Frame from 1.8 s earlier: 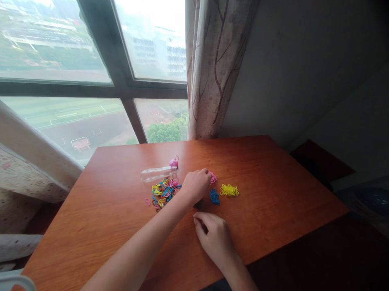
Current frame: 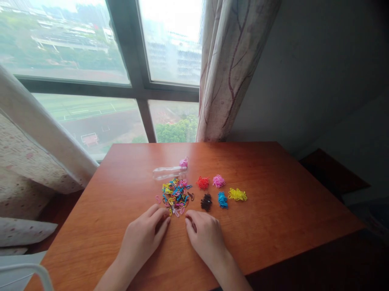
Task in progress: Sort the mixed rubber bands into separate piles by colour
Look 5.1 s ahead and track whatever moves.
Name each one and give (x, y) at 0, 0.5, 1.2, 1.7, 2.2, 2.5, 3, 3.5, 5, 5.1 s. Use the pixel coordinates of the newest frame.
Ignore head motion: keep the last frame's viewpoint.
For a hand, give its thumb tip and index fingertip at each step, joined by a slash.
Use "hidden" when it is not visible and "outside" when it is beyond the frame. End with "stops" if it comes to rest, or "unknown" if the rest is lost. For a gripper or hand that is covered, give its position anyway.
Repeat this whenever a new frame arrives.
yellow rubber band: (170, 213) (170, 213) (175, 217) (176, 223) (243, 197) (244, 195) (243, 196) hidden hidden hidden
pink rubber band: hidden hidden hidden hidden (177, 213) (177, 213) (177, 213) (177, 213) (221, 178) (220, 179)
left hand: (168, 218)/(169, 219) (167, 218)/(168, 220) (170, 224)/(177, 225) (168, 220)/(173, 221) (168, 220)/(173, 220) (169, 220)/(173, 219) (168, 220)/(173, 220) (171, 214)/(177, 212) (216, 183)/(216, 185) (216, 181)/(216, 183)
right hand: (191, 220)/(187, 223) (183, 220)/(181, 221) (182, 222)/(180, 224) (183, 222)/(181, 227) (244, 199)/(243, 201) (249, 196)/(247, 198) (244, 198)/(243, 198) (200, 221)/(196, 225) stops

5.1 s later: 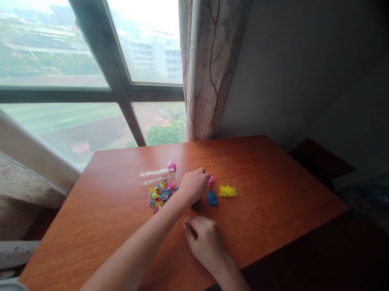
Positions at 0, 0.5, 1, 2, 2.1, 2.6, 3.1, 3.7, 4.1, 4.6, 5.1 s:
light pink rubber band: hidden hidden hidden (163, 222) (163, 222) (164, 222) (163, 222) (164, 222) (164, 223) (174, 217) (208, 176)
yellow rubber band: hidden hidden hidden hidden hidden (175, 207) (179, 210) (233, 199) (232, 197) hidden hidden
left hand: (205, 181)/(206, 183) (201, 182)/(202, 183) (170, 206)/(172, 207) (158, 224)/(159, 225) (157, 224)/(159, 226) (157, 224)/(160, 227) (157, 224)/(160, 226) (158, 223)/(160, 225) (157, 224)/(160, 226) (166, 216)/(169, 220) (205, 179)/(206, 178)
right hand: (189, 225)/(185, 230) (189, 225)/(184, 229) (189, 226)/(185, 232) (183, 221)/(180, 222) (183, 219)/(179, 217) (177, 211)/(176, 211) (180, 210)/(178, 213) (235, 199)/(234, 200) (233, 199)/(233, 198) (197, 221)/(192, 224) (191, 228)/(187, 232)

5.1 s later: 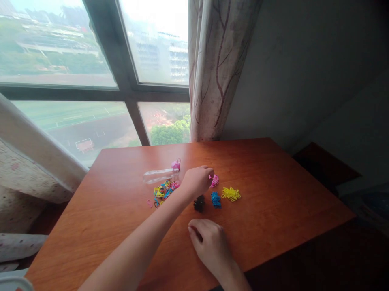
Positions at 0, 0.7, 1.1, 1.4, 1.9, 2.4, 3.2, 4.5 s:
left hand: (209, 180)/(210, 179) (208, 177)/(210, 176) (176, 206)/(179, 207) (166, 221)/(171, 221) (165, 225)/(169, 226) (165, 225)/(169, 229) (165, 226)/(169, 229) (169, 219)/(173, 218)
right hand: (195, 228)/(190, 232) (195, 227)/(189, 231) (194, 226)/(189, 229) (191, 222)/(187, 226) (189, 219)/(185, 220) (181, 207)/(180, 209) (186, 207)/(185, 212) (192, 223)/(189, 228)

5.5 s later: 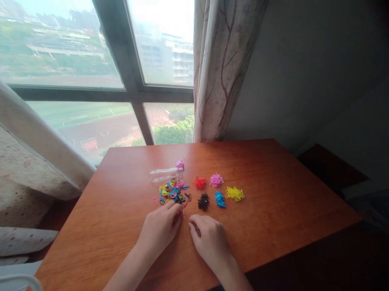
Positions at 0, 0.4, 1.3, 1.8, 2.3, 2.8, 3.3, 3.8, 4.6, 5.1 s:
pink rubber band: (182, 213) (183, 213) (191, 203) (222, 177) hidden hidden hidden hidden hidden hidden
yellow rubber band: hidden hidden hidden hidden hidden hidden hidden hidden (170, 202) (188, 196)
left hand: (179, 213)/(180, 217) (179, 215)/(181, 218) (185, 204)/(186, 207) (219, 176)/(218, 176) (196, 184)/(195, 187) (174, 217)/(177, 218) (174, 217)/(177, 220) (170, 217)/(174, 218) stops
right hand: (195, 224)/(192, 229) (195, 223)/(193, 230) (195, 223)/(192, 229) (195, 224)/(193, 229) (195, 224)/(191, 228) (191, 214)/(188, 216) (186, 211)/(186, 208) (188, 204)/(186, 203) (174, 202)/(172, 203) (192, 198)/(189, 201)

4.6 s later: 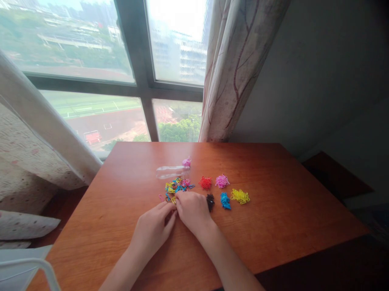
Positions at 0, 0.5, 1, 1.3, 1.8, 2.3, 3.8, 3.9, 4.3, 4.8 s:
yellow rubber band: (175, 199) (194, 195) (247, 196) (244, 195) hidden hidden hidden hidden hidden hidden
pink rubber band: (184, 213) (184, 213) (184, 213) (184, 213) (182, 214) (183, 215) (229, 177) (229, 178) hidden hidden
left hand: (174, 213)/(178, 213) (175, 213)/(178, 213) (179, 215)/(181, 216) (179, 215)/(180, 217) (181, 217)/(180, 219) (180, 218)/(181, 221) (232, 177)/(231, 170) (231, 176)/(230, 169) (205, 185)/(205, 187) (177, 216)/(181, 217)
right hand: (179, 200)/(178, 201) (199, 197)/(196, 200) (250, 196)/(249, 198) (247, 196)/(245, 196) (203, 214)/(197, 215) (199, 221)/(194, 226) (198, 222)/(193, 225) (198, 222)/(193, 226) (198, 223)/(193, 227) (196, 217)/(193, 223)

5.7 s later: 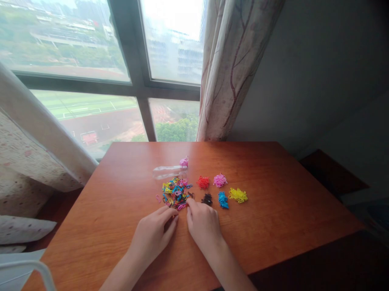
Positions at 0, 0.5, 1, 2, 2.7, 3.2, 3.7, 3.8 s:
red rubber band: hidden (186, 199) (188, 200) (202, 186) hidden hidden hidden hidden
left hand: (175, 217)/(178, 220) (175, 217)/(177, 220) (175, 218)/(177, 220) (174, 218)/(178, 221) (174, 214)/(178, 212) (174, 212)/(177, 210) (173, 208)/(175, 207) (174, 205)/(176, 204)
right hand: (192, 209)/(188, 208) (192, 202)/(190, 206) (192, 201)/(191, 203) (205, 191)/(203, 194) (195, 218)/(192, 224) stops

